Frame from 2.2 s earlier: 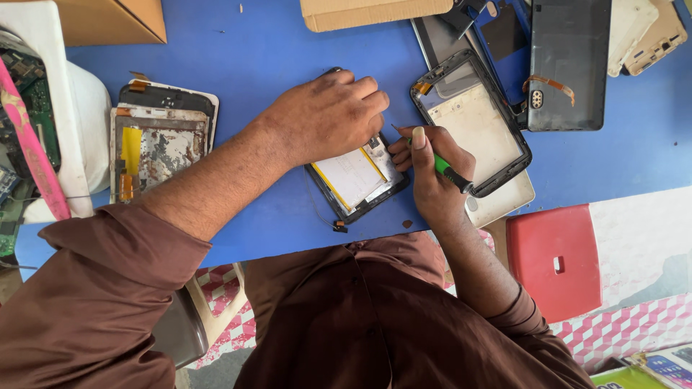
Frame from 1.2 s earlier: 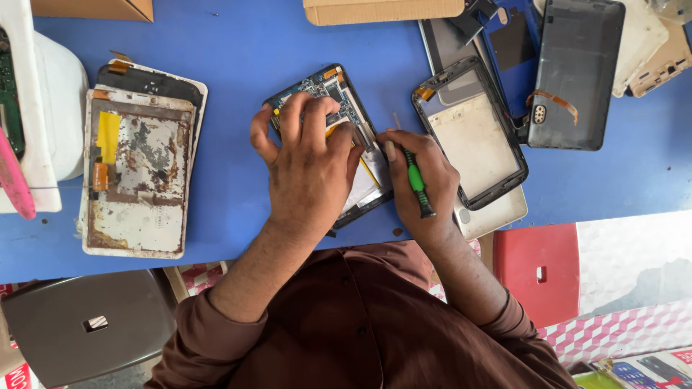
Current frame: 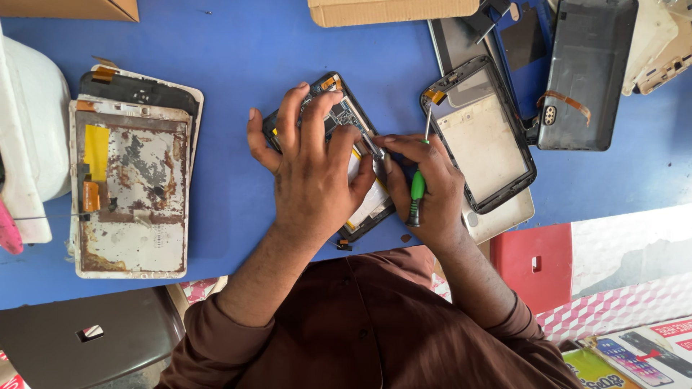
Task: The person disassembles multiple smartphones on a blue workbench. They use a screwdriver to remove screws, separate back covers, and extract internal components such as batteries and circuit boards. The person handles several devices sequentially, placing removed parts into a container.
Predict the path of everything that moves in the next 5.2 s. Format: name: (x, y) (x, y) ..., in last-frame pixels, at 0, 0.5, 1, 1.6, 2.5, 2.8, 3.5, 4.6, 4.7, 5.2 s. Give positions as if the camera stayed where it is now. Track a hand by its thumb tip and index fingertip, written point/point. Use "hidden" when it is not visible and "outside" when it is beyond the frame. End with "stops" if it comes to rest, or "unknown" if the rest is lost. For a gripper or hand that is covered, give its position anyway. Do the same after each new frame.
green-handled screwdriver: (418, 178) (412, 181) (413, 178) (415, 181) (405, 196) (412, 198) (415, 186) (416, 170) stops
blue circuit board: (336, 111) (336, 111) (336, 111) (336, 111) (321, 122) (312, 125) (307, 143) (306, 140) (310, 138) (313, 134)
left hand: (367, 150)/(350, 144) (363, 153)/(350, 148) (360, 152)/(346, 150) (349, 151)/(351, 149) (332, 150)/(301, 101) (335, 143)/(287, 97) (285, 134)/(283, 97) (293, 165)/(285, 154) (296, 171)/(291, 153) (280, 163)/(296, 153)
right hand: (388, 161)/(391, 142) (378, 165)/(388, 145) (380, 161)/(388, 144) (380, 165)/(390, 148) (386, 175)/(371, 168) (389, 167)/(382, 171) (376, 168)/(387, 157) (374, 155)/(388, 145) stops

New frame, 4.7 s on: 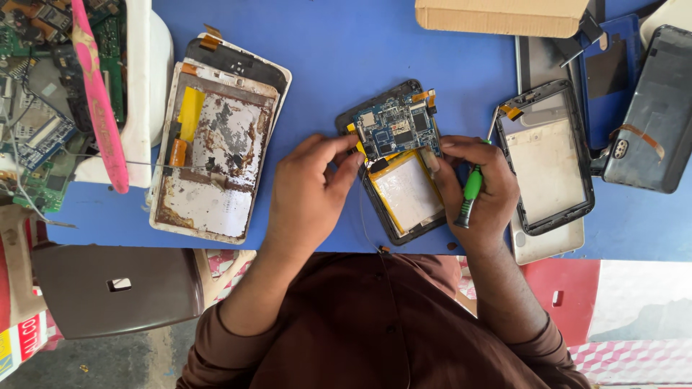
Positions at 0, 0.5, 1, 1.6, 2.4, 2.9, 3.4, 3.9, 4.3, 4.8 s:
green-handled screwdriver: (475, 178) (475, 179) (475, 177) (475, 177) (468, 177) (468, 180) (470, 180) (471, 180) (485, 178) (510, 177)
blue circuit board: (396, 126) (397, 125) (399, 123) (399, 125) (397, 123) (398, 122) (398, 121) (400, 122) (408, 123) (426, 117)
left hand: (358, 159)/(356, 141) (346, 148)/(359, 142) (342, 145)/(359, 136) (363, 157)/(363, 139) (362, 123)/(358, 131) (359, 124)/(356, 133) (358, 126)/(359, 132) (358, 138)/(347, 120) (359, 138)/(347, 118) (363, 148)/(351, 129)
right hand: (433, 157)/(453, 148) (434, 159)/(452, 152) (435, 155)/(451, 152) (441, 156)/(449, 155) (433, 156)/(443, 152) (432, 158)/(441, 152) (433, 157)/(443, 152) (437, 157)/(444, 154) (449, 153)/(457, 153) (466, 147)/(479, 144)

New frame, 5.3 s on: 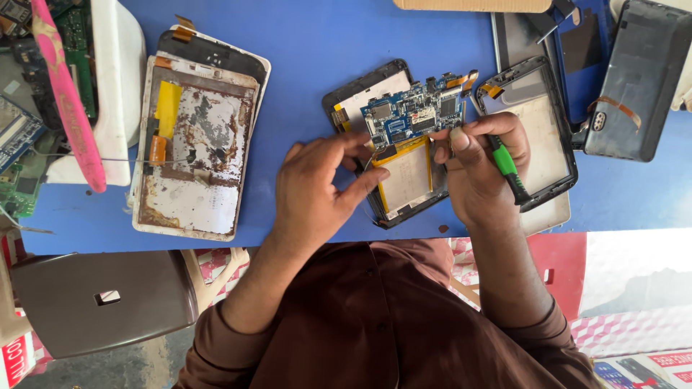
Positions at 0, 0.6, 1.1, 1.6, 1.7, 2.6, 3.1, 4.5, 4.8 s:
green-handled screwdriver: (503, 159) (490, 172) (441, 185) (435, 196) (437, 186) (420, 200) (426, 186) (455, 185) (489, 179)
blue circuit board: (415, 112) (405, 109) (354, 133) (266, 175) (186, 179) outside (331, 101) (336, 112) (326, 110)
yellow-edged silver battery: (405, 176) (369, 201) (347, 217) (266, 273) (200, 284) outside (351, 182) (402, 162) (398, 158)
left hand: (385, 175)/(364, 143) (352, 175)/(356, 166) (318, 181)/(333, 165) (214, 217)/(244, 208) (127, 236)/(167, 231) outside (285, 144)/(314, 127) (358, 158)/(346, 134) (352, 159)/(340, 134)
right hand: (459, 137)/(472, 133) (439, 156)/(458, 143) (388, 177)/(403, 163) (397, 180)/(391, 171) (398, 165)/(396, 160) (381, 169)/(380, 162) (378, 187)/(384, 161) (421, 162)/(430, 146) (451, 153)/(462, 142)

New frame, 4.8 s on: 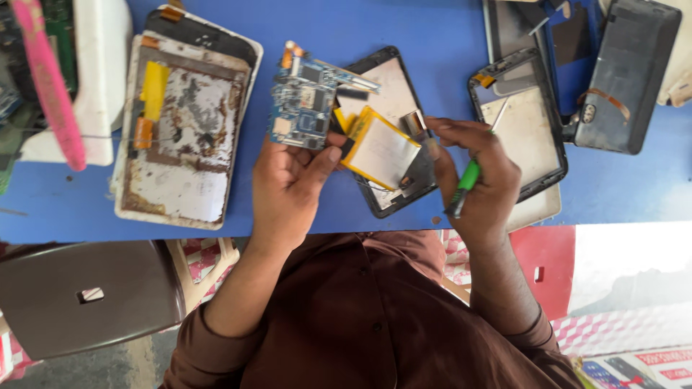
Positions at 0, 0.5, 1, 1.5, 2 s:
green-handled screwdriver: (472, 170) (429, 182) (425, 178) (450, 175) (455, 162)
blue circuit board: (306, 99) (223, 124) (237, 145) (293, 92) (313, 44)
yellow-edged silver battery: (381, 149) (327, 156) (332, 170) (352, 165) (364, 134)
black tablet chassis with screen: (389, 130) (374, 128) (390, 119) (436, 108) (434, 80)
left hand: (333, 151)/(321, 125) (271, 165)/(250, 142) (280, 184)/(259, 159) (316, 145)/(296, 126) (335, 85)/(288, 68)
right hand: (434, 144)/(445, 132) (379, 193)/(412, 133) (384, 186)/(417, 127) (404, 175)/(444, 125) (402, 154)/(438, 119)

